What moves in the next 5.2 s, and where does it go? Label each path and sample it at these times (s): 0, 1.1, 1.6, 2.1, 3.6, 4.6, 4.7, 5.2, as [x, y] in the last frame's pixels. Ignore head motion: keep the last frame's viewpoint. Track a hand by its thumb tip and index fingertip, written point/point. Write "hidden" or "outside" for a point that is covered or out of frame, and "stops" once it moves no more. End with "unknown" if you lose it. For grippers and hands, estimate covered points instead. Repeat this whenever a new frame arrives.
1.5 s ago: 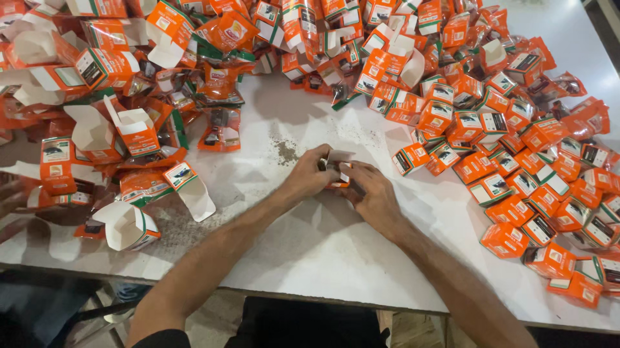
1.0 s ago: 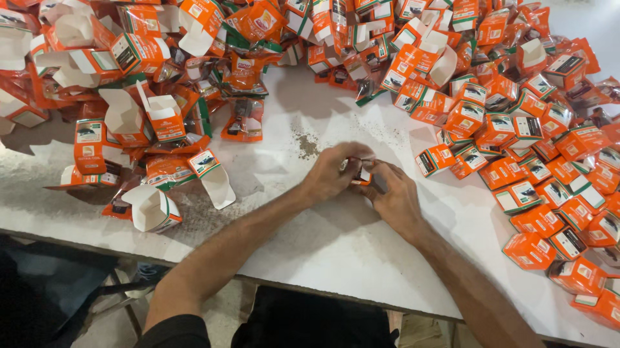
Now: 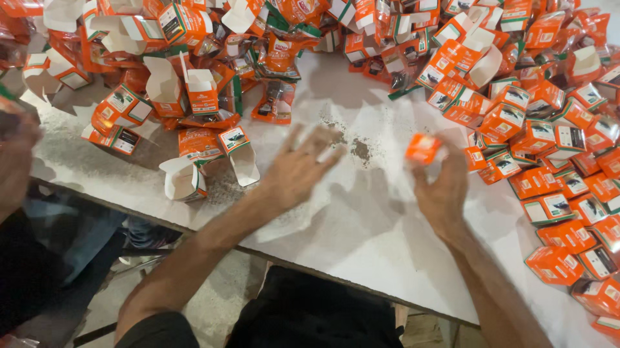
small orange carton: [237, 151] [378, 169] [387, 174] [377, 166] [377, 162] [370, 151] stops
orange and green spice pouch: [274, 102] [290, 99] [382, 171] [369, 160] hidden hidden hidden hidden
left hand: [311, 171]/[340, 147] [305, 104]/[300, 95] [374, 175]/[392, 158] [378, 160]/[371, 137] [369, 170]/[376, 159] [367, 170]/[369, 161] [366, 169]/[370, 161] [367, 169]/[372, 157]
right hand: [409, 168]/[439, 133] [369, 188]/[377, 161] [382, 179]/[387, 157] [378, 183]/[386, 153] [375, 181]/[392, 161] outside outside outside

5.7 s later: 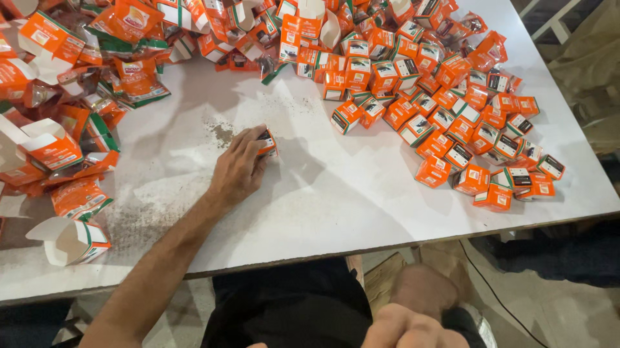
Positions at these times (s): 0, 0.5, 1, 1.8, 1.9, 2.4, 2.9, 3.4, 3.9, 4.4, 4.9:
small orange carton: [264, 143] [247, 118] [244, 114] [245, 114] [245, 114] [245, 114] [245, 112] [245, 112] [245, 112] [246, 111] [240, 114]
left hand: [266, 158]/[262, 145] [254, 130]/[247, 118] [249, 128]/[241, 114] [251, 128]/[243, 114] [251, 129]/[243, 115] [250, 129]/[242, 113] [252, 128]/[242, 114] [251, 128]/[242, 112] [249, 133]/[243, 112] [253, 128]/[243, 109] [200, 115]/[193, 88]
right hand: outside [281, 153]/[276, 146] [301, 126]/[293, 124] [306, 122]/[296, 112] [306, 123]/[296, 117] [306, 123]/[295, 114] [306, 123]/[294, 117] [307, 120]/[297, 119] [310, 115]/[301, 119] [309, 116]/[302, 117] [277, 148]/[267, 150]

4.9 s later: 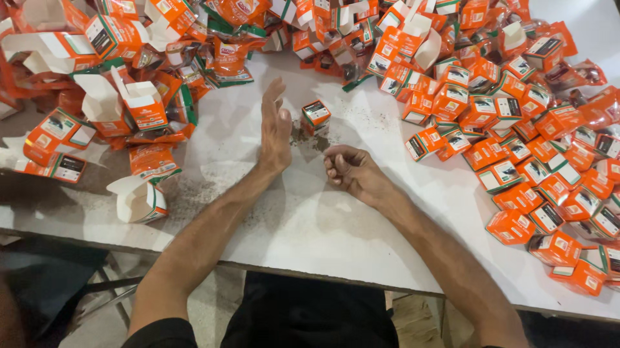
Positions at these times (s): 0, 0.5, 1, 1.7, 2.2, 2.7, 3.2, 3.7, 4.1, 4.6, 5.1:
small orange carton: [315, 117] [315, 117] [319, 114] [438, 126] stops
small orange carton: hidden hidden hidden hidden hidden [321, 1] [409, 104] [373, 122] [349, 138] [349, 142] [346, 143]
orange and green spice pouch: [356, 74] [356, 74] [356, 74] [356, 74] [356, 74] [356, 74] [353, 78] [350, 81] [329, 131] [347, 137] [343, 139]
left hand: [281, 110]/[278, 81] [296, 110]/[291, 93] [328, 126]/[315, 101] [405, 95]/[411, 79] unknown
right hand: [341, 158]/[330, 158] [349, 150]/[340, 153] [340, 160]/[337, 158] [350, 154]/[344, 149] [371, 132]/[365, 136] [378, 120]/[373, 126] [386, 120]/[395, 111] [354, 135]/[367, 115] [337, 159]/[351, 146] [339, 161]/[350, 141] [336, 161]/[356, 132]

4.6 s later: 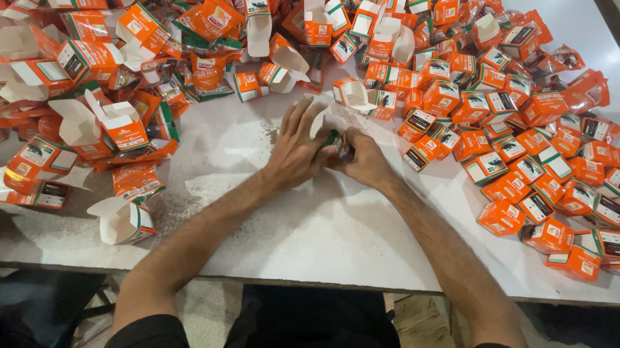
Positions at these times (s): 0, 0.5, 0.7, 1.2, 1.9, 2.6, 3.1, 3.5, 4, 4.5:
small orange carton: [334, 145] [333, 146] [331, 150] [330, 148] [332, 142] [380, 106] hidden hidden hidden hidden
small orange carton: [381, 103] [381, 103] [381, 103] [381, 103] [381, 103] [375, 107] [372, 109] [338, 131] [339, 132] [343, 140]
orange and green spice pouch: hidden hidden hidden hidden hidden hidden hidden [313, 78] [314, 89] [324, 130]
left hand: [332, 150]/[330, 134] [328, 134]/[325, 131] [324, 134]/[320, 133] [322, 133]/[327, 134] [324, 149]/[329, 137] [328, 142]/[328, 124] [358, 118]/[359, 112] [312, 89]/[315, 62] [317, 113]/[319, 84] [322, 146]/[324, 122]
right hand: [327, 165]/[337, 145] [324, 165]/[342, 135] [328, 166]/[335, 137] [328, 165]/[331, 145] [329, 162]/[341, 126] [366, 126]/[409, 96] [374, 126]/[407, 95] [337, 151]/[348, 133] [338, 154]/[348, 134] [335, 160]/[357, 154]

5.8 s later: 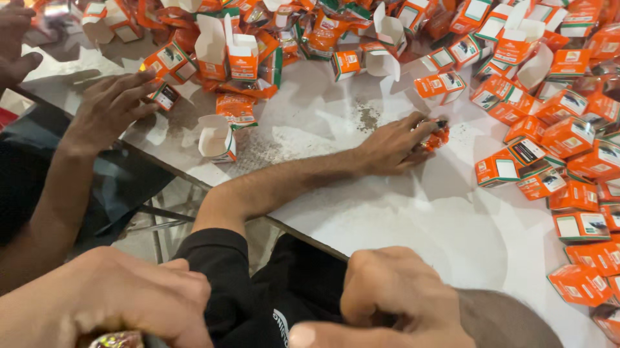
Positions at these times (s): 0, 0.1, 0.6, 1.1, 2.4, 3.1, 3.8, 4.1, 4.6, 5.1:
small orange carton: [433, 136] [434, 137] [433, 135] [435, 137] [430, 136] [431, 128] [407, 78] [408, 82] stops
orange and green spice pouch: [438, 137] [439, 137] [437, 137] [438, 138] [435, 138] [432, 130] [406, 84] [406, 88] stops
left hand: [427, 158]/[435, 126] [427, 159]/[436, 127] [438, 157]/[460, 119] outside/[215, 339] [444, 159]/[465, 123] [417, 148]/[431, 119] [405, 96]/[408, 69] [403, 102]/[407, 74] stops
right hand: [326, 339]/[322, 318] outside/[322, 340] outside/[343, 344] [322, 336]/[311, 339] outside [364, 176]/[344, 179] [454, 127]/[439, 123] [465, 123]/[444, 128] [454, 129]/[448, 120] [464, 126]/[449, 135]

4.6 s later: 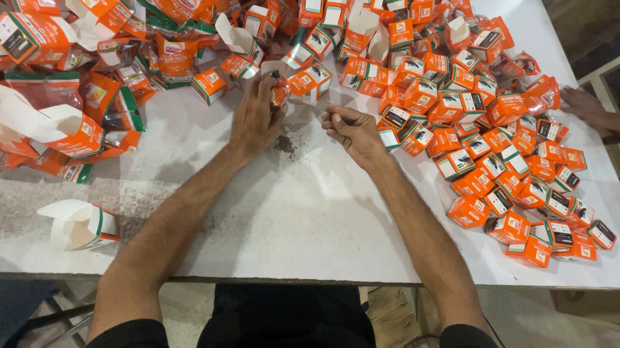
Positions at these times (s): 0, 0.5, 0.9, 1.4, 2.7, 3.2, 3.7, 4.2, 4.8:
small orange carton: [276, 89] [275, 89] [276, 88] [276, 88] [254, 80] [259, 79] [263, 76] stops
orange and green spice pouch: [279, 94] [279, 93] [279, 93] [279, 93] [265, 89] [269, 85] [273, 83] stops
left hand: [282, 108]/[274, 80] [283, 108]/[274, 80] [283, 107]/[274, 82] [283, 108]/[275, 82] [249, 94]/[233, 64] [262, 95]/[249, 67] [271, 95]/[259, 70] [271, 94]/[261, 71] [280, 104]/[267, 70]
right hand: [335, 116]/[328, 110] [342, 112]/[334, 123] [339, 116]/[327, 116] [344, 115]/[344, 120] [385, 114]/[395, 112] unknown

